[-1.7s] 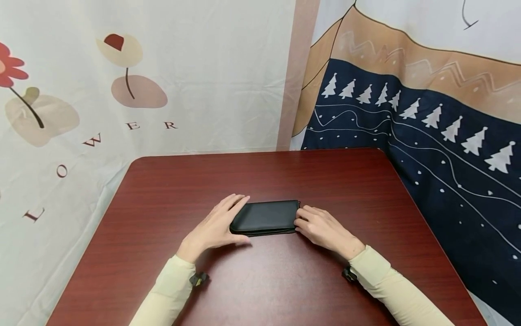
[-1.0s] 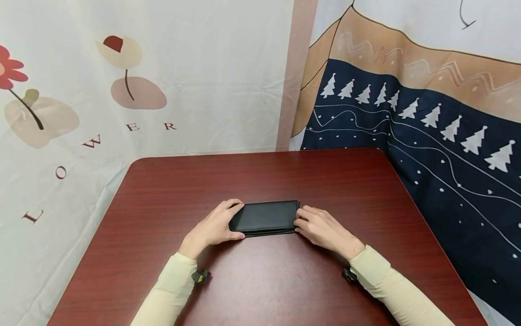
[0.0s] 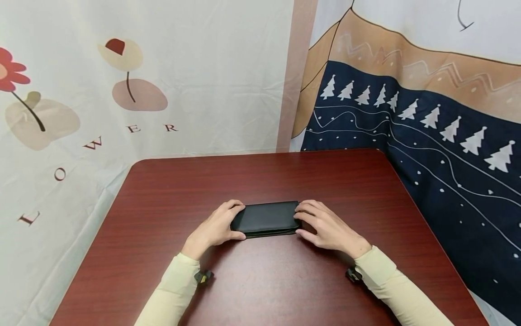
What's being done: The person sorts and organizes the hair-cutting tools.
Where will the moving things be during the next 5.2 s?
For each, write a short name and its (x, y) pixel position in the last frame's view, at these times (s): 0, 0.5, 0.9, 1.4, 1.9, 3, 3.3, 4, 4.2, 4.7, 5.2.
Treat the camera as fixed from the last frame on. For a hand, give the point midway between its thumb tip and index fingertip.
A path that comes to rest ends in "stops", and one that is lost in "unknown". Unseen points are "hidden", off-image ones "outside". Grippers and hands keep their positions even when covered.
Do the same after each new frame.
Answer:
right hand: (289, 226) (290, 214) (298, 203) (298, 202) (293, 204) (292, 204) (292, 206) (296, 210) (300, 213) (301, 223) (297, 232)

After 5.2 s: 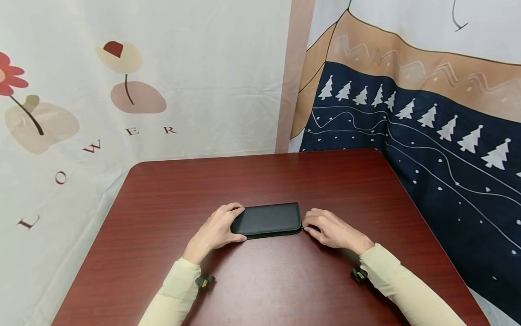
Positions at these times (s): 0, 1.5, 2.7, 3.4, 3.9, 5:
right hand: (297, 232) (280, 241) (261, 243) (260, 245) (256, 247) (266, 231)

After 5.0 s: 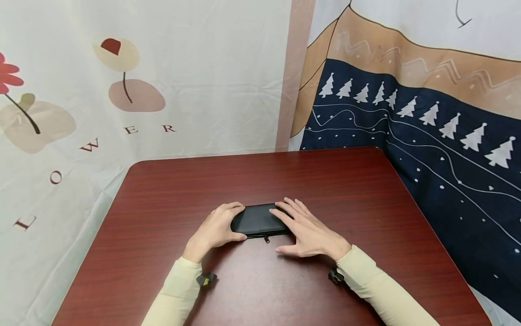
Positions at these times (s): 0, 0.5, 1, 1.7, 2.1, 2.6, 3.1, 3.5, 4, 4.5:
left hand: (238, 223) (237, 222) (238, 223) (238, 223) (238, 222) (237, 222) (239, 215) (242, 216) (253, 236) (256, 246)
right hand: (266, 230) (274, 222) (276, 218) stops

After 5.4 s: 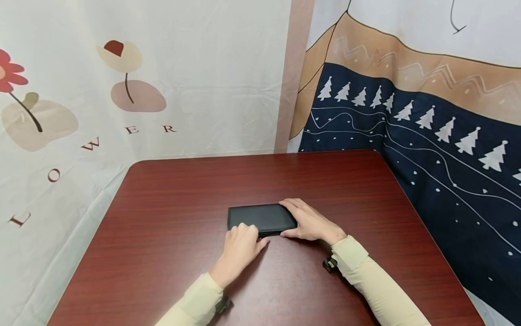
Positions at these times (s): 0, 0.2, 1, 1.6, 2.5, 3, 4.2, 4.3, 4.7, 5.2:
left hand: (253, 243) (254, 240) (250, 242) (246, 243) (235, 245) (228, 244) (220, 242) (219, 241) (216, 236) (214, 228)

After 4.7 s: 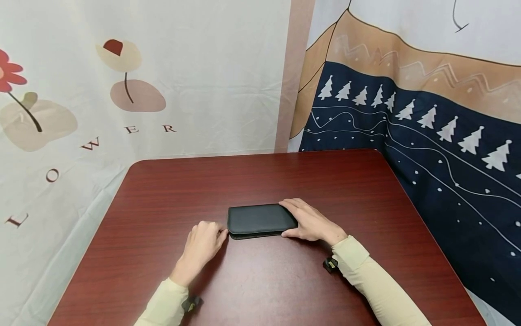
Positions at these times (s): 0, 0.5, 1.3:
left hand: (216, 237) (214, 229) (213, 218)

